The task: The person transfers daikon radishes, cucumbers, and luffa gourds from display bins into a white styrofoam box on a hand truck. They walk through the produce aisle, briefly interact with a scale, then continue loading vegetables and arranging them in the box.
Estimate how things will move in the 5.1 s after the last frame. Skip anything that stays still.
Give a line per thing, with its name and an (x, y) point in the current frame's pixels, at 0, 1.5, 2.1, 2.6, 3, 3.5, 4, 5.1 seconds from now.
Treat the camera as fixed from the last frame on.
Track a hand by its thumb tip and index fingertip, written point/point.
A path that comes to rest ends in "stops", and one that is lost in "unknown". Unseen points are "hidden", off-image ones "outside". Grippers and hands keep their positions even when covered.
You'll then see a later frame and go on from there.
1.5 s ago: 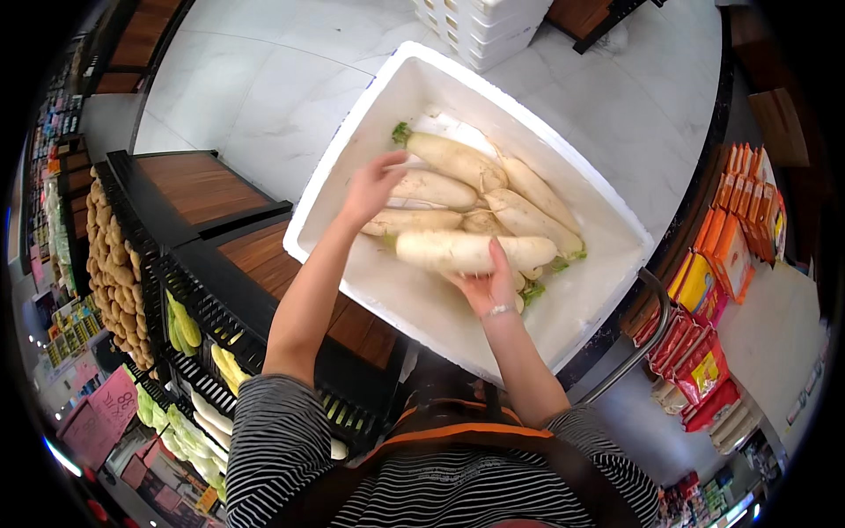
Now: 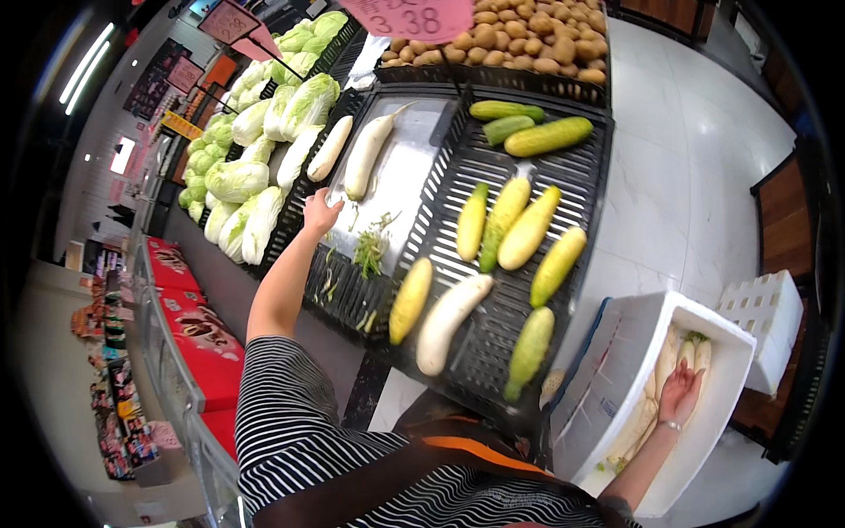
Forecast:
smooth trimmed daikon radish: (330, 148) (296, 236) (637, 394) (670, 389) (651, 350) (634, 354) (653, 354) (653, 354)
long daikon radish with root tail: (368, 153) (391, 188) (618, 508) (610, 505) (606, 501) (626, 486) (670, 396) (668, 370)
left hand: (342, 203)/(324, 189) (274, 267)/(313, 255) (614, 413)/(622, 394) (660, 368)/(676, 366) (654, 317)/(660, 333) (644, 331)/(646, 336) (694, 352)/(690, 350) (556, 417)/(561, 406)
right hand: (702, 371)/(690, 373) (430, 223)/(411, 205) (630, 514)/(626, 488) (620, 510)/(616, 487) (614, 510)/(604, 484) (632, 494)/(623, 471) (680, 408)/(677, 384) (646, 432)/(646, 424)

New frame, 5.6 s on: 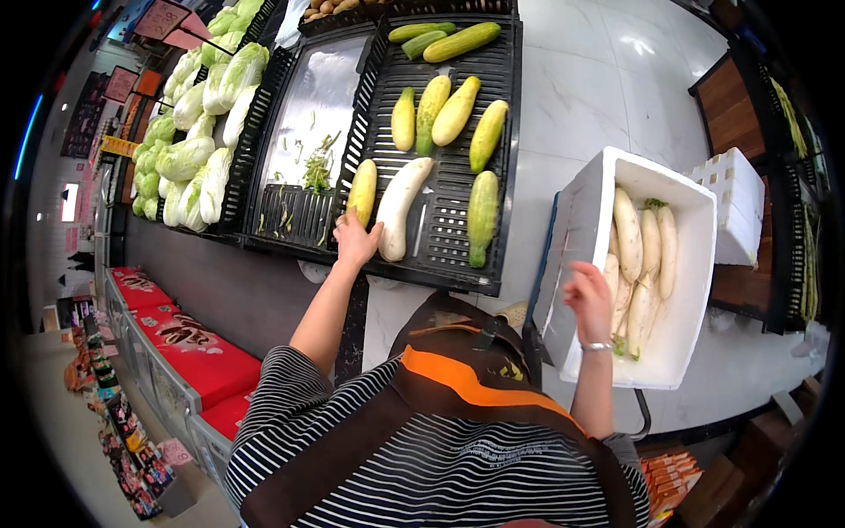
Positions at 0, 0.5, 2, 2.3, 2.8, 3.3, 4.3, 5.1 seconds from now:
curved white daikon radish: (399, 207) (409, 207) (616, 306) (627, 310) stops
yellow cucumber: (362, 193) (371, 186) (615, 259) (650, 276) (652, 240) (649, 221) (648, 233) (648, 233)
short yellow cucumber with green tip: (403, 120) (403, 120) (403, 120) (403, 120) (403, 120) (403, 120) (410, 103) (498, 137)
mottled yellow-green cucumber: (430, 114) (430, 114) (430, 114) (430, 114) (430, 114) (430, 114) (434, 112) (509, 92)
long pale yellow cucumber: (456, 111) (456, 111) (456, 111) (456, 111) (456, 111) (456, 111) (463, 98) (662, 232)
left hand: (378, 225)/(350, 207) (387, 206)/(363, 195) (607, 246)/(598, 250) (649, 278)/(639, 271) (622, 296)/(622, 283) (415, 163)/(405, 153) (449, 124)/(420, 110) (501, 83)/(491, 95)
right hand: (577, 276)/(571, 266) (389, 205)/(429, 211) (608, 315)/(620, 314) (651, 281)/(637, 274) (641, 234)/(657, 230) (648, 227)/(657, 223) (477, 110)/(467, 115) (649, 255)/(666, 250)

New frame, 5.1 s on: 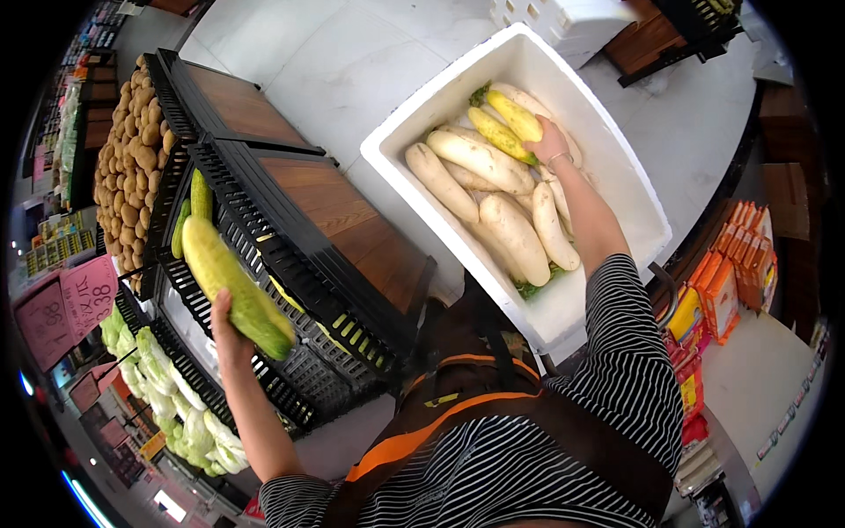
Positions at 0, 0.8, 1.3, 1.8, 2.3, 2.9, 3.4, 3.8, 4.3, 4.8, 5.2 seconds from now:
short yellow cucumber with green tip: (271, 317) (507, 153) stops
mottled yellow-green cucumber: (232, 285) (509, 117) stops
yellow cucumber with green end: (287, 294) (287, 294) (287, 294) (287, 248) (230, 278) (226, 196) (213, 249) (303, 262) (471, 161) (484, 148) (484, 148)
plump light green cucumber: (333, 336) (333, 336) (333, 336) (333, 336) (339, 319) (312, 363) (543, 163) (532, 96) stops
large green-yellow cucumber: (201, 195) (201, 195) (201, 195) (201, 195) (201, 195) (209, 190) (227, 256) (347, 240) (453, 176) (462, 169) (462, 169)
left hand: (221, 290)/(237, 278) (524, 128)/(491, 137) (324, 235)/(305, 218) (299, 264)/(280, 261) (233, 280)/(236, 266) (237, 210)/(223, 192) (220, 243)/(225, 236) (296, 278)/(325, 244) (489, 155)/(453, 168) (458, 145)/(407, 136) (205, 240)/(187, 250)
right hand: (526, 144)/(538, 117) (555, 194)/(562, 184) (498, 146)/(492, 147) (316, 352)/(308, 326) (363, 361)/(329, 323) (328, 397)/(330, 347) (535, 181)/(556, 157) (542, 112)/(551, 95) (575, 196)/(571, 191) (518, 183)/(517, 176) (532, 201)/(530, 197)

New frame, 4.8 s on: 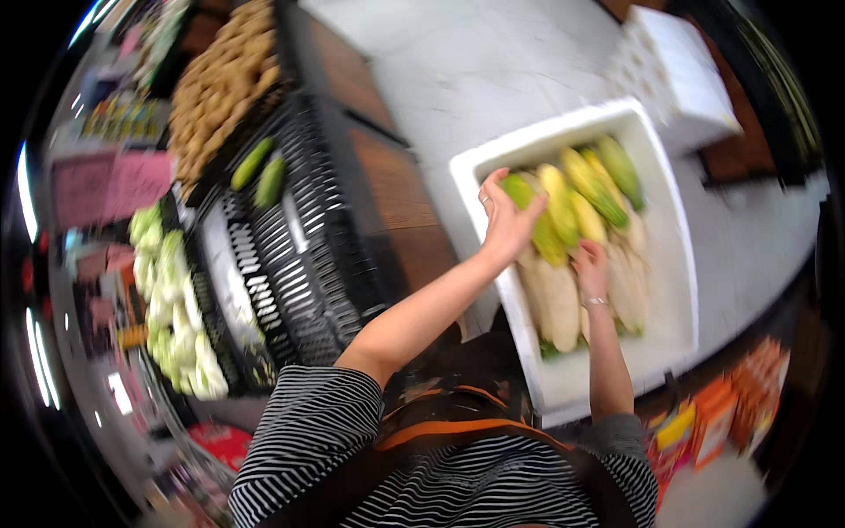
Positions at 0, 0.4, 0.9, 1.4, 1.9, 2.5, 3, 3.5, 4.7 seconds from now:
slender green cucumber: (252, 162) (252, 162) (257, 161) (271, 188) (556, 289) (598, 288) (615, 291) (601, 313) hidden
cut green cucumber half: (271, 182) (271, 182) (276, 168) (248, 175) (560, 238) (612, 259) (641, 274) (641, 274) hidden
left hand: (539, 198)/(495, 171) (267, 189)/(246, 191) (275, 188)/(269, 162) (238, 180)/(262, 166) (575, 235)/(584, 243) (628, 262)/(610, 265) (633, 289)/(622, 272) (610, 289)/(601, 259) unknown
right hand: (578, 249)/(579, 242) (584, 272)/(584, 267) (557, 373)/(559, 368) (554, 421)/(556, 414) (605, 478)/(605, 473) (596, 483)/(596, 480) (564, 505)/(564, 503) (602, 482)/(600, 482) (737, 402)/(735, 403)

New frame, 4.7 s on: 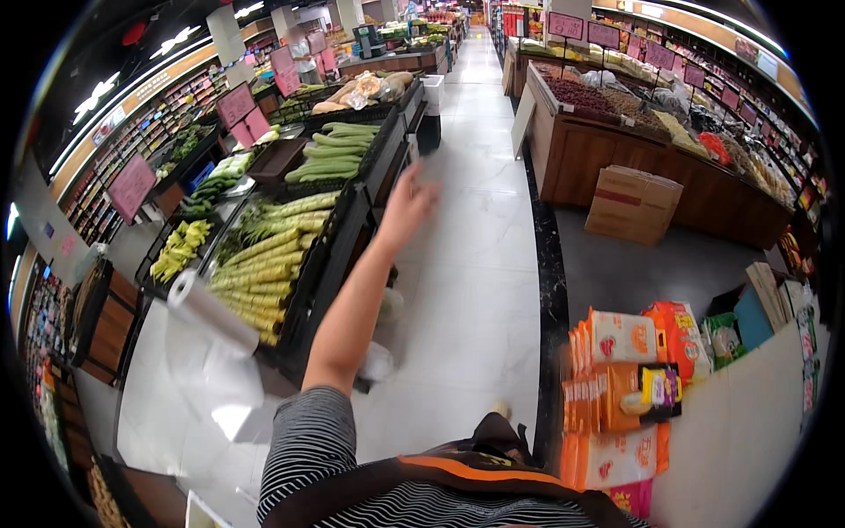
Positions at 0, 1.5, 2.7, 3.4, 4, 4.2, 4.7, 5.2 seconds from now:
left hand: (431, 191)/(422, 166) (452, 108)/(449, 111) (437, 72)/(434, 74) (396, 69)/(393, 70) (361, 86)/(359, 89) (334, 81)/(331, 83) (312, 100)/(312, 103) (293, 107)/(293, 108)
right hand: (567, 472)/(562, 479) (510, 113)/(510, 115) (476, 71)/(476, 71) (435, 77)/(436, 77) (361, 79)/(362, 80) (365, 84)/(367, 84) (342, 89)/(343, 89) (322, 88)/(323, 90)

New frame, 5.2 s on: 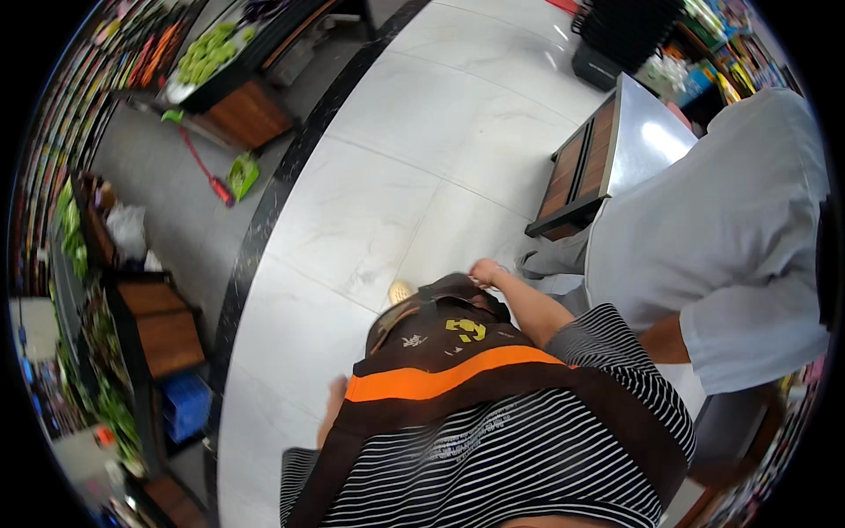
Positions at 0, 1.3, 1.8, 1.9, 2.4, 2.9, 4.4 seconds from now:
clear plastic bag of garlic: hidden (734, 119) (739, 183) (734, 194) (742, 195) (742, 189) (738, 183)
left hand: (338, 374)/(339, 374) outside (596, 24)/(595, 27) (599, 31)/(597, 34) (667, 87)/(666, 91) (739, 167)/(739, 173) (749, 199)/(750, 197)
right hand: (463, 273)/(460, 273) (671, 85)/(667, 85) (719, 183)/(719, 219) (721, 195)/(721, 232) (726, 195)/(730, 235) (787, 238)/(802, 252) (691, 153)/(687, 152)

